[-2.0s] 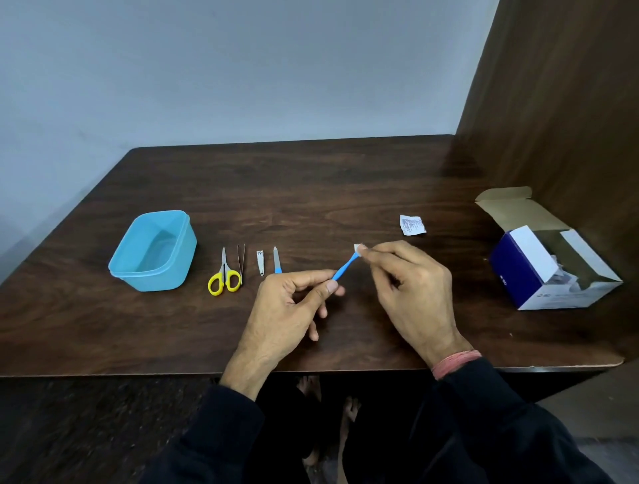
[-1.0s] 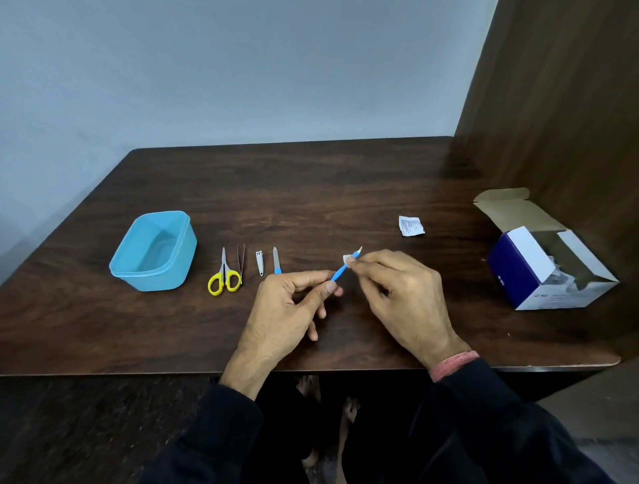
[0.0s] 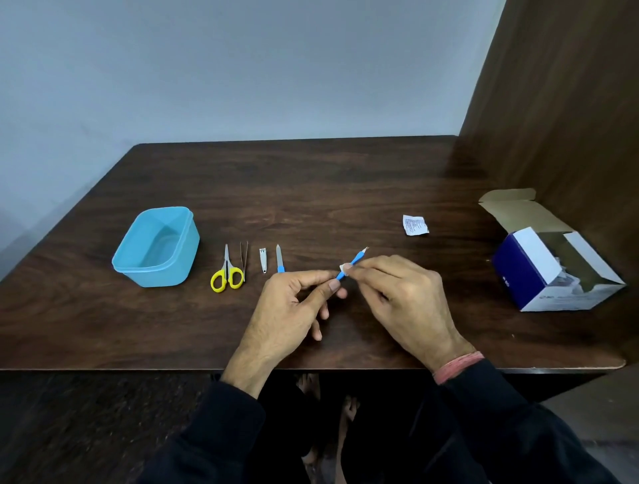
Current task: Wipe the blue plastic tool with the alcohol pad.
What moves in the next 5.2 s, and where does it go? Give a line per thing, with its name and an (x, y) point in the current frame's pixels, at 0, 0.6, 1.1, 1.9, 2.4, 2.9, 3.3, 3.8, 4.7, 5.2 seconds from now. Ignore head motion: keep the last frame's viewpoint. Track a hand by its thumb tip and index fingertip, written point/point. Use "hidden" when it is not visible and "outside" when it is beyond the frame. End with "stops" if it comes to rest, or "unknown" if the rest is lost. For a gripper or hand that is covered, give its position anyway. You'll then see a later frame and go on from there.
blue plastic tool: (344, 271) (345, 275) (345, 273) (346, 270) (347, 271) (346, 272) (345, 268) (344, 271) (350, 272) (358, 265)
small white alcohol pad: (345, 267) (355, 257) (353, 267) (346, 266) (340, 274) (343, 272) (355, 264) (346, 268) stops
left hand: (331, 284)/(343, 280) (332, 288)/(341, 279) (331, 284)/(341, 278) (327, 279)/(340, 284) (331, 283)/(343, 278) (332, 284)/(344, 276) (326, 278)/(336, 268) (326, 276)/(337, 277) stops
right hand: (366, 271)/(351, 262) (379, 267)/(361, 251) (374, 272)/(356, 255) (370, 265)/(356, 259) (367, 272)/(347, 265) (366, 271)/(351, 263) (371, 269)/(361, 252) (366, 269)/(356, 259) (360, 271)/(351, 269) (366, 271)/(353, 262)

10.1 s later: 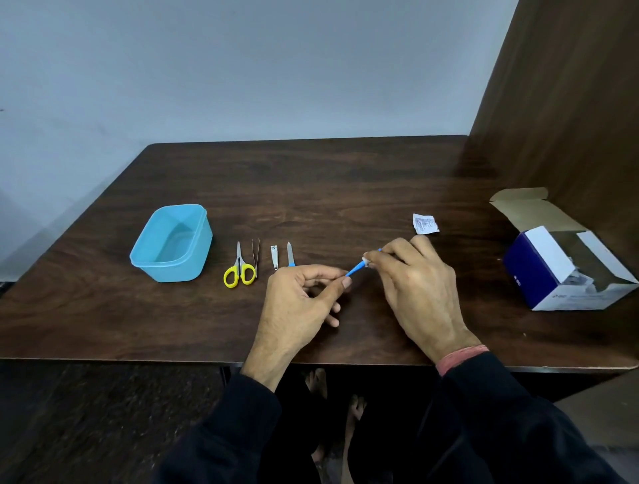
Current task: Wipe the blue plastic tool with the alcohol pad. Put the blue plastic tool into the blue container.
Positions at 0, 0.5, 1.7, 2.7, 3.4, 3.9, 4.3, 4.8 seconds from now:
blue plastic tool: (363, 263) (362, 264) (358, 267) (350, 272) (348, 264) (349, 258) (313, 241) (151, 227)
small white alcohol pad: (364, 260) (366, 261) (363, 263) (367, 262) (370, 257) (367, 260) (357, 265) (284, 256)
left hand: (342, 282)/(345, 278) (341, 281)/(342, 273) (338, 268)/(346, 275) (340, 278)/(344, 271) (336, 272)/(340, 267) (336, 267)/(339, 265) (309, 253)/(305, 247) (158, 236)/(151, 240)
right hand: (381, 262)/(375, 254) (384, 264)/(375, 253) (378, 266)/(372, 257) (377, 263)/(374, 259) (386, 252)/(382, 255) (379, 264)/(374, 256) (373, 269)/(365, 261) (285, 259)/(287, 256)

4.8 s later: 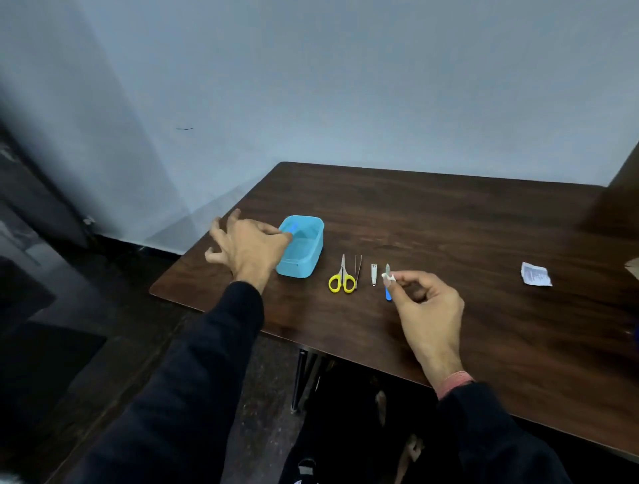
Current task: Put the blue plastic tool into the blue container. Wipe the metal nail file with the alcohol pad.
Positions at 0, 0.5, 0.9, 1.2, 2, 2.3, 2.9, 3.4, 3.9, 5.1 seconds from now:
blue plastic tool: (288, 232) (297, 246) stops
small white alcohol pad: (388, 276) (394, 282) (422, 274) (479, 289) (469, 288) stops
metal nail file with blue handle: (388, 284) (388, 284) (388, 284) (388, 284) (446, 284) (443, 283) (454, 300) (455, 296) (453, 297) (449, 296)
left hand: (289, 239)/(284, 241) (294, 254)/(280, 250) (367, 251)/(358, 252) (410, 284)/(391, 280) (438, 289)/(451, 279) (440, 291)/(448, 281) (452, 301)/(466, 295) (448, 299)/(462, 292) (448, 301)/(459, 290) (443, 295)/(455, 294)
right hand: (388, 280)/(391, 277) (394, 285)/(397, 282) (420, 275)/(429, 271) (477, 293)/(484, 294) (474, 290)/(466, 278) (478, 290)/(474, 280) (474, 295)/(469, 283) (480, 293)/(478, 285) (479, 292)/(475, 284) (476, 294)/(472, 286)

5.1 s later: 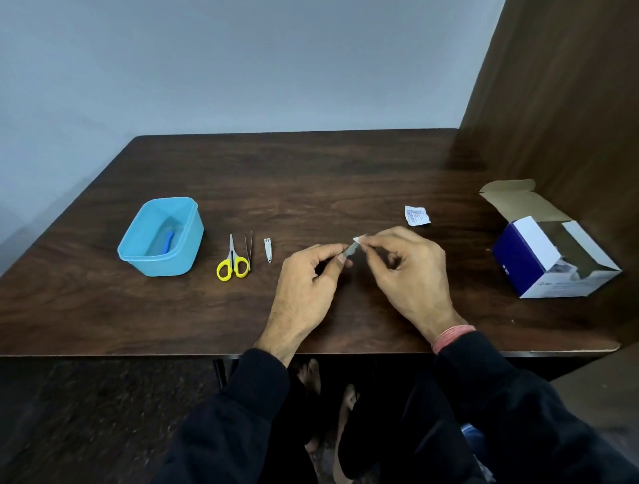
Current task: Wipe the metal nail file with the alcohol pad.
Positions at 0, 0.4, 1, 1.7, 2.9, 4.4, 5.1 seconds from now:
small white alcohol pad: (357, 239) (357, 242) (361, 238) (357, 243) (355, 244) (349, 250) (359, 239)
right hand: (369, 246)/(364, 239) (368, 255)/(361, 244) (369, 252)/(362, 243) (371, 245)/(363, 240) (366, 249)/(363, 244) (360, 255)/(356, 250) (373, 245)/(369, 238)

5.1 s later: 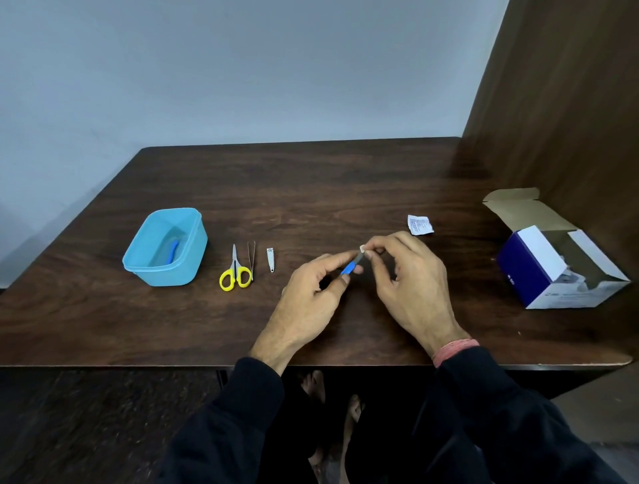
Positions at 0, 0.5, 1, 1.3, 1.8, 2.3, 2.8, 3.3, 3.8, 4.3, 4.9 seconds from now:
small white alcohol pad: (362, 248) (366, 245) (363, 247) (356, 253) (358, 250) (351, 259) (354, 260) (356, 254) (355, 255) (355, 254) (377, 241)
left hand: (346, 273)/(364, 259) (346, 274)/(346, 244) (344, 273)/(344, 247) (342, 271)/(344, 250) (350, 269)/(350, 257) stops
right hand: (376, 255)/(372, 248) (379, 252)/(375, 241) (373, 261)/(367, 248) (369, 264)/(363, 251) (370, 260)/(365, 252) (365, 265)/(355, 258) (374, 262)/(358, 255) (373, 260)/(359, 253) (371, 260)/(357, 255) (369, 261)/(362, 254) (384, 250)/(381, 240)

